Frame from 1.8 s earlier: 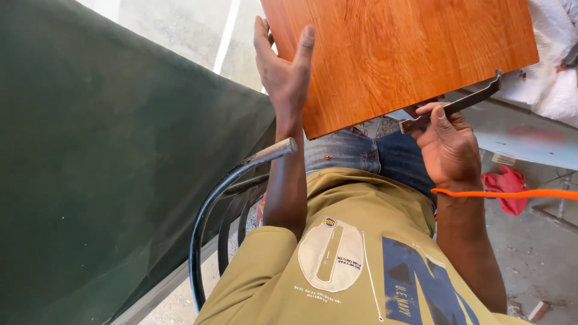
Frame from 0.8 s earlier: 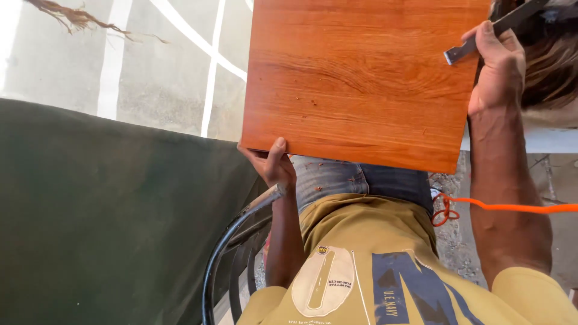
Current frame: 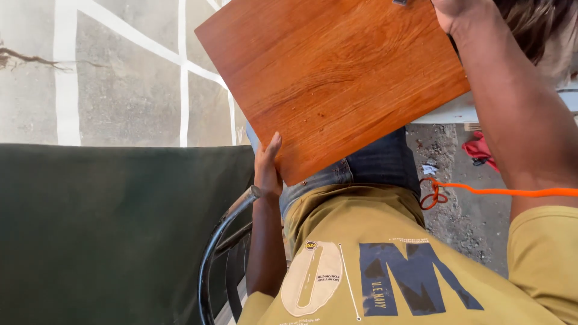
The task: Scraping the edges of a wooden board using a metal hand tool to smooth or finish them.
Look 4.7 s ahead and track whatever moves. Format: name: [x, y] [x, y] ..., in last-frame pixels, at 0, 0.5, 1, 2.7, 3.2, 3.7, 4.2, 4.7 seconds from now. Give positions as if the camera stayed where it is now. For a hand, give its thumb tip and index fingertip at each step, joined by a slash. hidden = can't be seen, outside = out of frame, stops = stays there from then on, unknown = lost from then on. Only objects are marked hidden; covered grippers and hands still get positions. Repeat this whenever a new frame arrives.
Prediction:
orange-brown wooden board: [334, 63] [321, 59] [316, 76] [316, 79] [317, 79] [318, 80] [312, 84] [314, 94]
flat metal scraper with hooked end: hidden hidden [488, 49] [467, 52] [463, 58] [458, 64] [453, 70] [451, 70]
left hand: [283, 130]/[270, 118] [273, 123]/[272, 119] [270, 127]/[274, 115] [273, 118]/[272, 115] [273, 117]/[274, 115] [275, 117]/[274, 115] [269, 128]/[273, 117] [269, 129]/[273, 118]

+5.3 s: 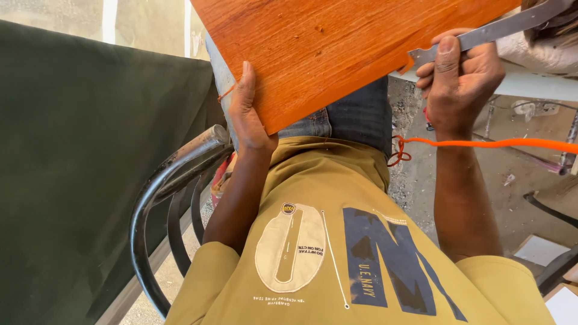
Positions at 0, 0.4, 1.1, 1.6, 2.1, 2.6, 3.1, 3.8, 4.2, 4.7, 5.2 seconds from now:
orange-brown wooden board: [330, 27] [332, 31] [322, 16] [326, 21] [326, 27] [329, 28] [339, 31] [339, 35] stops
flat metal scraper with hooked end: [488, 32] [393, 73] outside [488, 2] [470, 17] [460, 34] [432, 57] [444, 48] [410, 64] [427, 57] [416, 69]
left hand: [246, 67]/[254, 49] [247, 68]/[261, 50] [279, 82]/[274, 60] [281, 81]/[275, 60] [279, 79]/[274, 58] [280, 78]/[272, 56] [281, 79]/[277, 58] stops
right hand: [448, 37]/[438, 48] [366, 80]/[358, 88] outside/[528, 12] outside/[517, 0] [458, 11]/[452, 24] [436, 37]/[430, 45] [411, 59]/[406, 66] [422, 46]/[415, 53] [387, 67]/[385, 69] [400, 62]/[398, 65] [396, 70]/[392, 73]

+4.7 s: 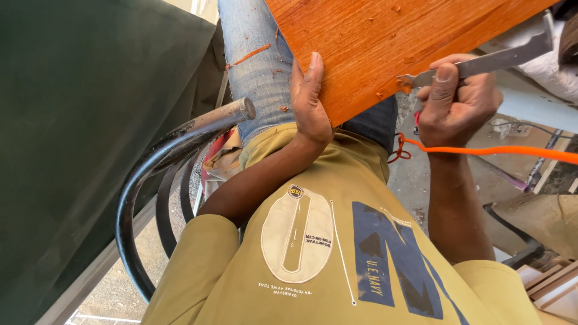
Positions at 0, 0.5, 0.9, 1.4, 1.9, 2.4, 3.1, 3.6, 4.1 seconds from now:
orange-brown wooden board: [388, 25] [389, 26] [387, 32] [388, 36] [388, 36] [388, 32] [386, 42] stops
flat metal scraper with hooked end: [480, 64] [465, 74] [485, 68] [475, 83] [492, 72] [475, 77] [470, 78] [433, 95] [403, 112]
left hand: [314, 60]/[314, 36] [315, 60]/[314, 34] [314, 61]/[314, 38] [316, 60]/[314, 36] [313, 62]/[311, 38] [312, 61]/[311, 38] [313, 61]/[311, 37] [316, 60]/[315, 36] [301, 57]/[312, 37]
right hand: [454, 64]/[443, 66] [446, 72]/[434, 75] [458, 66]/[446, 69] [453, 78]/[441, 82] [466, 73]/[451, 78] [454, 76]/[438, 82] [440, 78]/[430, 83] [406, 97]/[399, 101] [384, 108]/[377, 112]

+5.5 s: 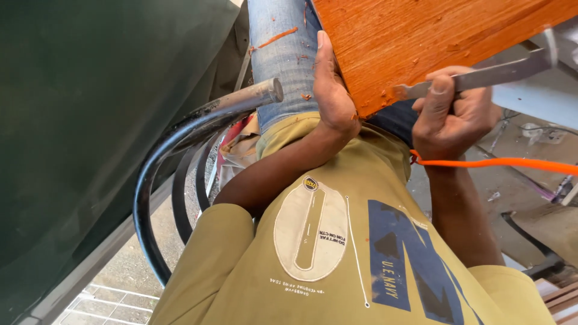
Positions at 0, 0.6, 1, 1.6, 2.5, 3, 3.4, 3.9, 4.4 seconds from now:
orange-brown wooden board: [429, 23] [424, 21] [428, 25] [421, 23] [424, 20] [426, 22] [424, 21] [399, 26] [405, 27]
flat metal scraper with hooked end: [479, 79] [437, 93] [462, 78] [389, 37] [370, 67] [397, 35] [383, 61] [422, 32] [419, 41]
left hand: [321, 37]/[353, 13] [321, 35]/[354, 14] [320, 36]/[356, 18] [325, 32]/[372, 23] [327, 27]/[372, 16] [325, 27]/[370, 18] [323, 28]/[368, 18] [327, 28]/[378, 20] [325, 28]/[376, 20]
right hand: [452, 75]/[442, 77] [417, 90]/[411, 89] [421, 82]/[411, 83] [371, 60]/[368, 61] [367, 94]/[383, 89] [376, 67]/[376, 65] [373, 86]/[377, 78] [395, 54]/[397, 56] [392, 67]/[393, 63]

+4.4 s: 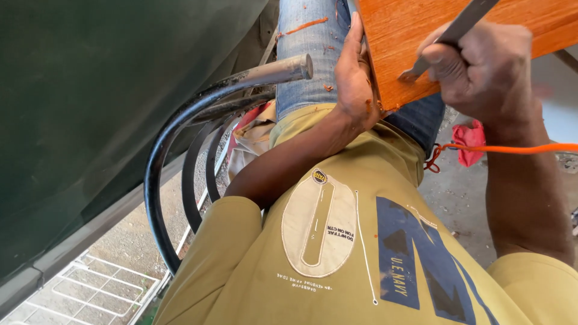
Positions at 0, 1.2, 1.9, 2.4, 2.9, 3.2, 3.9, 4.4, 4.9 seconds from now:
orange-brown wooden board: [443, 14] hidden outside outside outside outside outside outside outside
flat metal scraper with hooked end: [453, 33] outside outside outside outside outside outside outside outside
right hand: [422, 57]/[422, 56] outside outside outside outside outside outside/[565, 87] outside outside

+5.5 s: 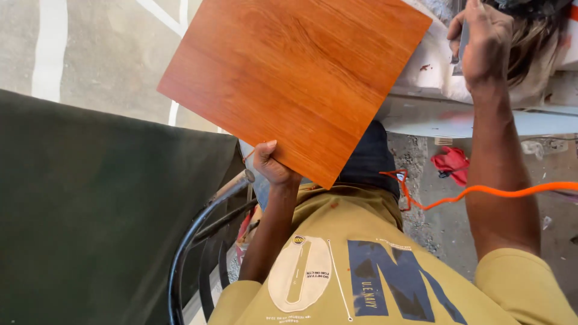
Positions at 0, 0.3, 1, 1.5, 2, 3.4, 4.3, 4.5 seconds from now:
orange-brown wooden board: [296, 72] [292, 78] [284, 92] [283, 96] [287, 106] [293, 115] [259, 114] [252, 109]
flat metal scraper with hooked end: [463, 38] [443, 40] [413, 52] [407, 60] [392, 88] [343, 152] [329, 112] [263, 107]
left hand: [273, 145]/[262, 121] [278, 142]/[274, 134] [287, 137]/[286, 127] [286, 138]/[289, 132] [288, 139]/[288, 131] [292, 141]/[293, 137] [237, 140]/[219, 126] [244, 139]/[224, 126]
right hand: [468, 3]/[450, 38] [445, 14]/[437, 29] [395, 52]/[403, 58] [390, 61]/[397, 69] [371, 92]/[376, 102] [328, 163]/[336, 166] [310, 120]/[317, 125] [254, 116]/[265, 119]

